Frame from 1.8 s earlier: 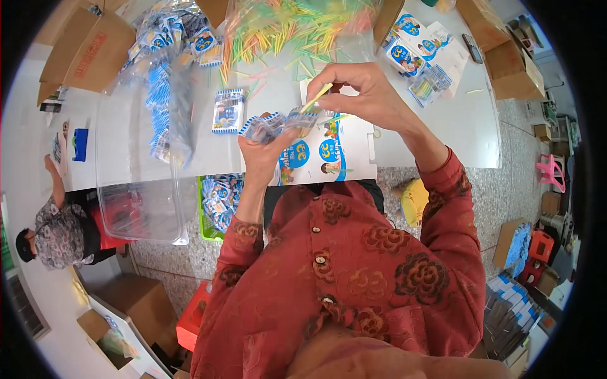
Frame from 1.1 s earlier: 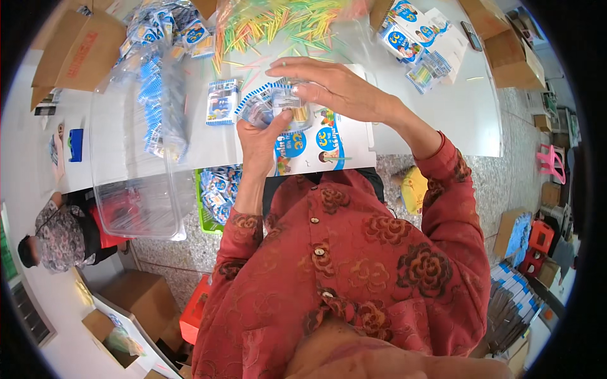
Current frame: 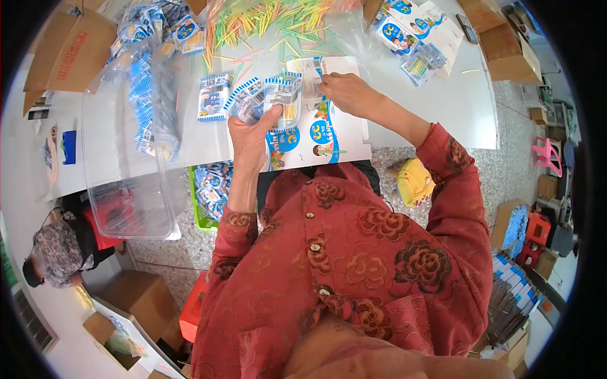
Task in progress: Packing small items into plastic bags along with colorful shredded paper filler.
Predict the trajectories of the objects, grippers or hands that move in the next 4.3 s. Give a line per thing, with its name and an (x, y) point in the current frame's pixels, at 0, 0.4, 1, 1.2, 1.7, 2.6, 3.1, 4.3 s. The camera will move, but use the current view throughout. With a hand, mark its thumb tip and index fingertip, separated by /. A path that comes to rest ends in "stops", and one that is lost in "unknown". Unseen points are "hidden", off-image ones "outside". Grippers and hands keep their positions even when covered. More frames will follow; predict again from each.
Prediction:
clear blue-striped packet with sticks: (283, 99) (282, 101) (288, 107) (285, 104) (291, 101) (413, 75) stops
clear blue-striped packet: (246, 99) (243, 102) (250, 105) (245, 104) (250, 101) (291, 102) (314, 112) (296, 106)
pale green stick: (321, 87) (323, 59) (288, 83) (281, 77) hidden hidden hidden hidden
left hand: (278, 108)/(269, 92) (276, 110)/(265, 94) (283, 113)/(274, 96) (279, 109)/(269, 92) (281, 106)/(273, 93) (288, 104)/(294, 104) (308, 116)/(305, 120) (300, 117)/(290, 123)
right hand: (334, 93)/(328, 89) (328, 64)/(320, 55) (295, 86)/(287, 79) (295, 86)/(285, 75) (312, 91)/(305, 87) (430, 74)/(432, 69) (327, 114)/(323, 96) (315, 112)/(308, 93)

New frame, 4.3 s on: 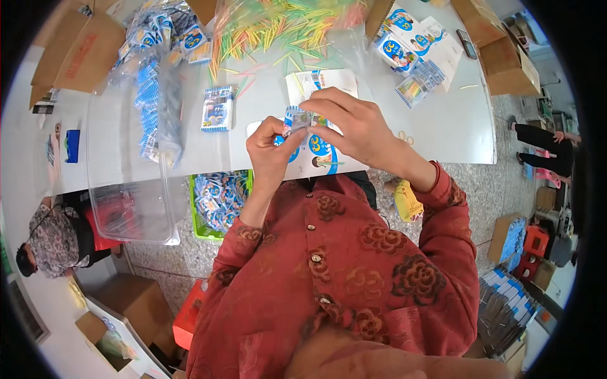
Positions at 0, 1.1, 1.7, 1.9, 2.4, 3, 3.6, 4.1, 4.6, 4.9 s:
clear blue-striped packet: (298, 121) (291, 130) (260, 121) (261, 121) (261, 122) (262, 119) (272, 102) (278, 95) (272, 95) (274, 101)
bunch of yellow sticks: hidden hidden hidden hidden (307, 39) (295, 55) (304, 36) (306, 49) (297, 52) (287, 60)
left hand: (301, 132)/(291, 137) (297, 134)/(291, 130) (265, 132)/(264, 128) (267, 132)/(265, 126) (266, 132)/(266, 124) (269, 132)/(266, 123) (275, 114)/(272, 114) (282, 107)/(279, 105) (272, 107)/(266, 106) (273, 107)/(267, 105)
right hand: (316, 128)/(309, 109) (307, 129)/(306, 125) (328, 36)/(316, 27) (326, 35)/(314, 26) (319, 37)/(314, 35) (287, 61)/(292, 55) (286, 44)/(286, 43) (284, 62)/(282, 58) (286, 67)/(294, 61) (278, 74)/(304, 67)

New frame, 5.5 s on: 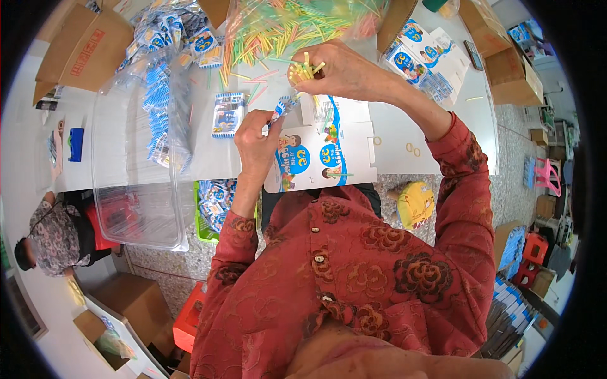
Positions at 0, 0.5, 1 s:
clear blue-striped packet: (279, 112) (289, 107) (292, 107)
left hand: (278, 119)/(272, 117) (288, 119)/(281, 117) (291, 119)/(284, 118)
right hand: (299, 83)/(309, 79) (289, 81)/(292, 80) (290, 80)/(291, 80)

